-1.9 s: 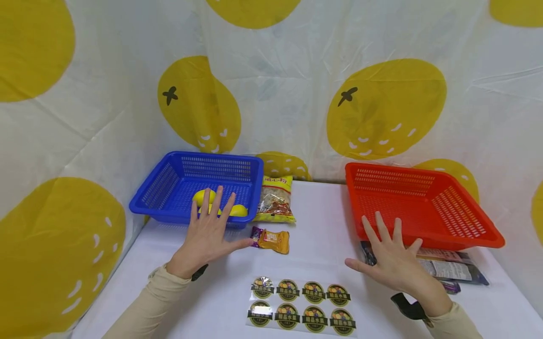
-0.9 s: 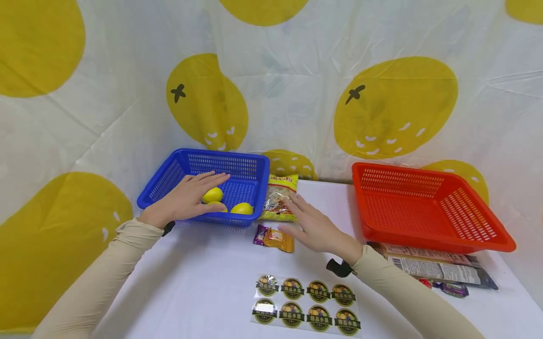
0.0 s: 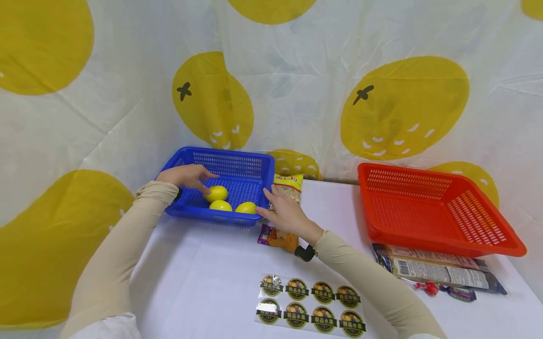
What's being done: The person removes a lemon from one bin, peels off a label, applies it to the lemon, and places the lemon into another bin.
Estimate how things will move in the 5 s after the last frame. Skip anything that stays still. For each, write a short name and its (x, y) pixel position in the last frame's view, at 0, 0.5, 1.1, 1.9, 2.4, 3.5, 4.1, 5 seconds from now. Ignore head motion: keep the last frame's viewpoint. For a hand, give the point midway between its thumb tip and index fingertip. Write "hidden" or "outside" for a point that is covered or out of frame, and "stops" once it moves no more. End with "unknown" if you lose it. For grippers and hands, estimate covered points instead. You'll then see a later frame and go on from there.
yellow lemon: (217, 194) (218, 194) (219, 195) (220, 184) (249, 185) (316, 230) (319, 240) (317, 239)
left hand: (219, 185) (222, 192) (223, 195) (225, 185) (253, 187) (319, 232) (324, 244) (320, 238)

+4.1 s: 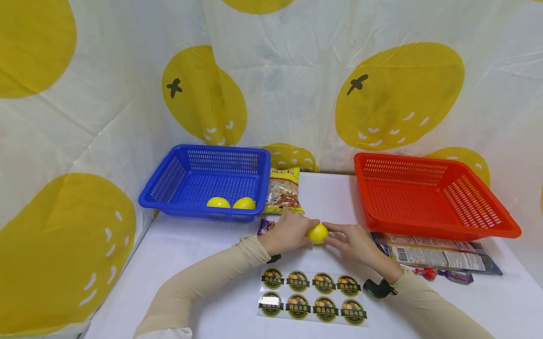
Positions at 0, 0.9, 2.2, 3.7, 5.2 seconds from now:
left hand: (322, 236) (318, 230) (299, 265) (303, 278) (300, 270)
right hand: (330, 233) (330, 232) (331, 273) (327, 280) (331, 265)

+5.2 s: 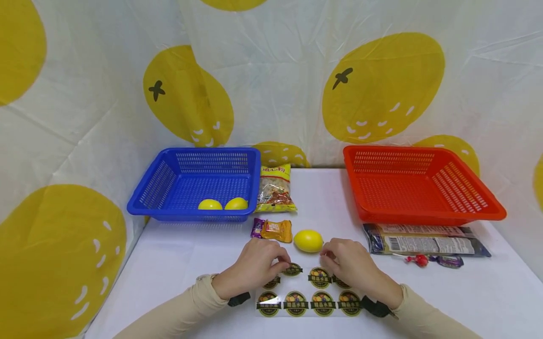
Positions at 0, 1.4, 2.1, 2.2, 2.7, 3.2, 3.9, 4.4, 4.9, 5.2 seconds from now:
round black and gold sticker: (292, 269) (292, 255) (304, 237) stops
left hand: (296, 267) (296, 252) (307, 234) (308, 233) (310, 232) (311, 234) (310, 234) (312, 237) (312, 238) (308, 237)
right hand: (326, 260) (308, 241) (308, 242) (308, 243) (308, 243) (309, 242) (315, 238) stops

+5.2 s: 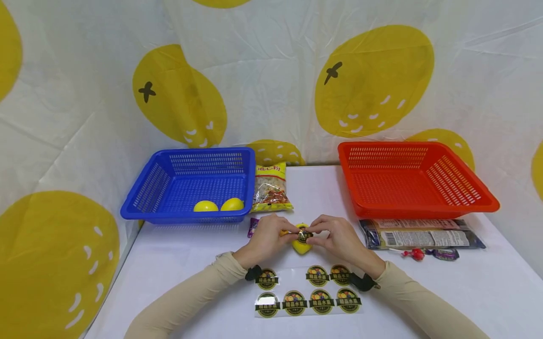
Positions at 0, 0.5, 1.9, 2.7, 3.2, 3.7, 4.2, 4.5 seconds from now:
yellow lemon: (302, 240) (302, 240) (302, 239) (346, 233) (405, 197) (401, 171) (389, 169) (385, 172)
round black and gold sticker: (303, 235) (304, 235) (303, 234) (346, 229) (408, 193) (403, 167) (390, 165) (386, 168)
left hand: (305, 236) (305, 236) (304, 236) (331, 216) (354, 207) (364, 198) (367, 198) (368, 197)
right hand: (312, 238) (312, 238) (305, 241) (349, 234) (409, 200) (406, 172) (392, 170) (388, 173)

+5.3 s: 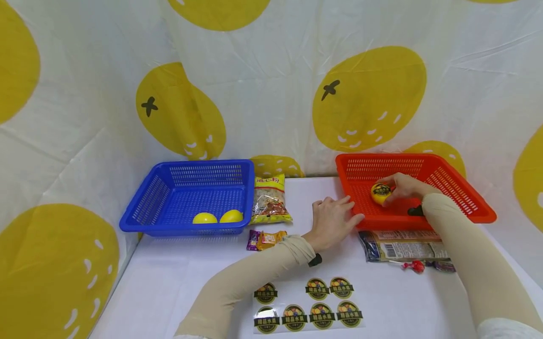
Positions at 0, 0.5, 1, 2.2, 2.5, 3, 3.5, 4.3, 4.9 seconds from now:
left hand: (366, 209) (366, 209) (366, 209) (296, 214) (253, 201) (225, 202) (232, 213) (239, 218) (236, 216)
right hand: (385, 194) (386, 192) (392, 169) (314, 193) (285, 206) (252, 209) stops

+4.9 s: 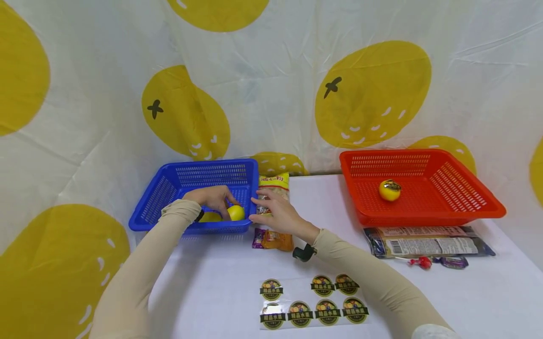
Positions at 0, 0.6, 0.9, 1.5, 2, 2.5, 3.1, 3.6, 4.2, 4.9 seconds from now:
yellow lemon: (235, 214) (235, 199) (243, 202) (275, 213) (299, 228) (307, 236) (310, 236) (310, 236) (310, 236) (307, 226)
left hand: (241, 215) (242, 201) (250, 203) (282, 214) (308, 231) (315, 237) (315, 237) (313, 237) (312, 237) (312, 260)
right hand: (255, 209) (261, 211) (272, 211) (316, 218) (331, 226) (324, 231) (323, 233) (324, 235) (327, 235) (345, 269)

